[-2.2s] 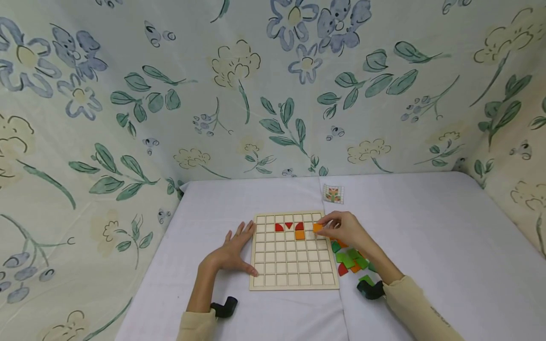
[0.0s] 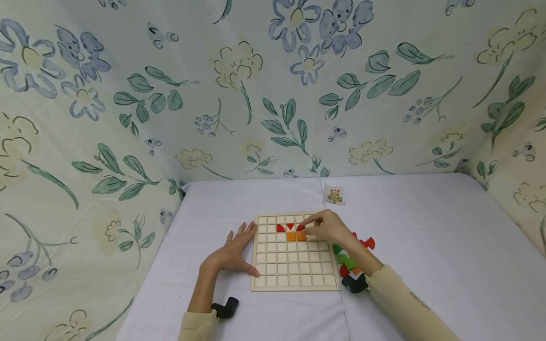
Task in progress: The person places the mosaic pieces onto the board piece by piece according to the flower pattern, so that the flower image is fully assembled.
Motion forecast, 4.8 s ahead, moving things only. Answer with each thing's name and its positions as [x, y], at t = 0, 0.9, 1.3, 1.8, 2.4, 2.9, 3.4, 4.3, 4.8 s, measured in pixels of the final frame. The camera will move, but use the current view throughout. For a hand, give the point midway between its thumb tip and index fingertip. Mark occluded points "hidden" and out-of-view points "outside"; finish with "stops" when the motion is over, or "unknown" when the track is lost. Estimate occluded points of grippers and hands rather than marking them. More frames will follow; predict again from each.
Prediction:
orange square tile: hidden [335, 236] [335, 236] [335, 235] [335, 236] [335, 234] [336, 234] [320, 228] [290, 234]
right hand: [306, 230] [344, 234] [343, 236] [341, 236] [339, 238] [340, 234] [343, 236] [326, 230] [296, 236]

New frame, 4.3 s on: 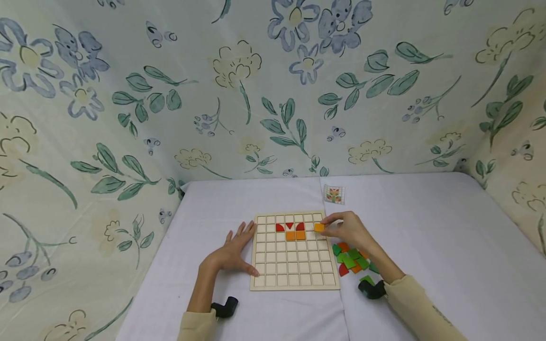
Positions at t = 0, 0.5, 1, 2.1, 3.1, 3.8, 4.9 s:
orange square tile: [319, 227] [289, 233] [281, 236] stops
right hand: [326, 230] [295, 235] [287, 238] [288, 236] [346, 229] [362, 233] [342, 252]

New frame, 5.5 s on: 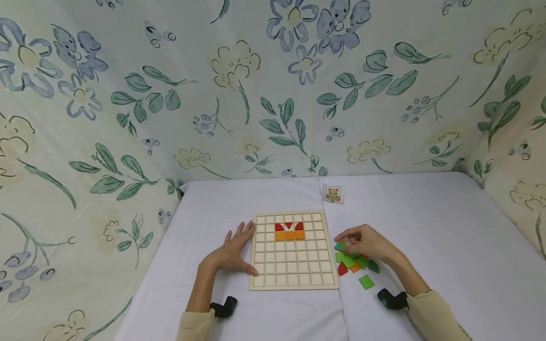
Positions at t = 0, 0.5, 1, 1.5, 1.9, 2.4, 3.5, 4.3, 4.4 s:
teal green quarter-circle tile: [340, 247] [339, 247] [335, 248] [336, 248] [336, 245] [316, 246] [300, 245] stops
right hand: [344, 248] [344, 249] [342, 248] [340, 249] [340, 246] [320, 246] [304, 246] [329, 240] [337, 238]

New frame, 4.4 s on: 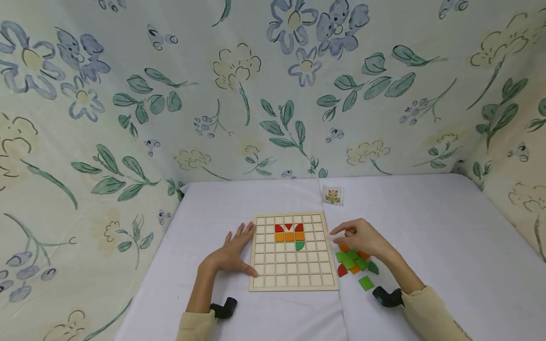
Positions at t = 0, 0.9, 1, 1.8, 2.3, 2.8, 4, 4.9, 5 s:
orange square tile: [363, 255] [363, 255] [364, 253] [362, 247] [362, 247] [358, 244] [293, 246] stops
right hand: [337, 239] [372, 254] [371, 254] [370, 248] [368, 248] [365, 245] [299, 249] stops

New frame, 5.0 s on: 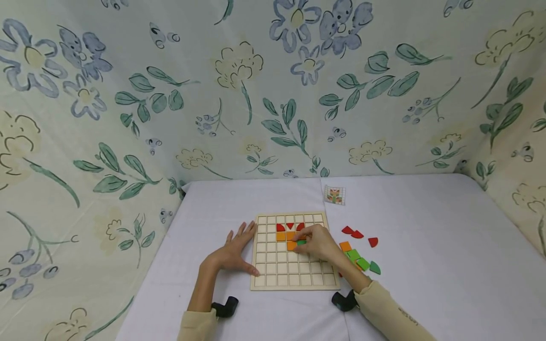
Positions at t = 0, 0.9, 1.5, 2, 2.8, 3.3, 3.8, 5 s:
right hand: [297, 248] [339, 233] [354, 241] [367, 246] [379, 270] [380, 261] [381, 262] [385, 261]

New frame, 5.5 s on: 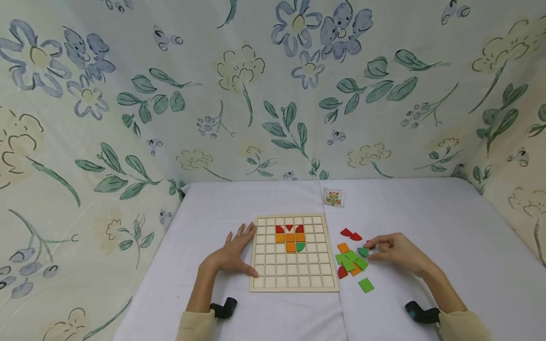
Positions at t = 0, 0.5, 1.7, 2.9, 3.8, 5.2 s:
teal green quarter-circle tile: [363, 252] [318, 247] [281, 247] stops
light green square tile: [348, 264] [348, 264] [348, 264] [348, 264] [348, 261] [295, 257]
right hand: [370, 254] [325, 250] [286, 250] [348, 241] [355, 262] [302, 259]

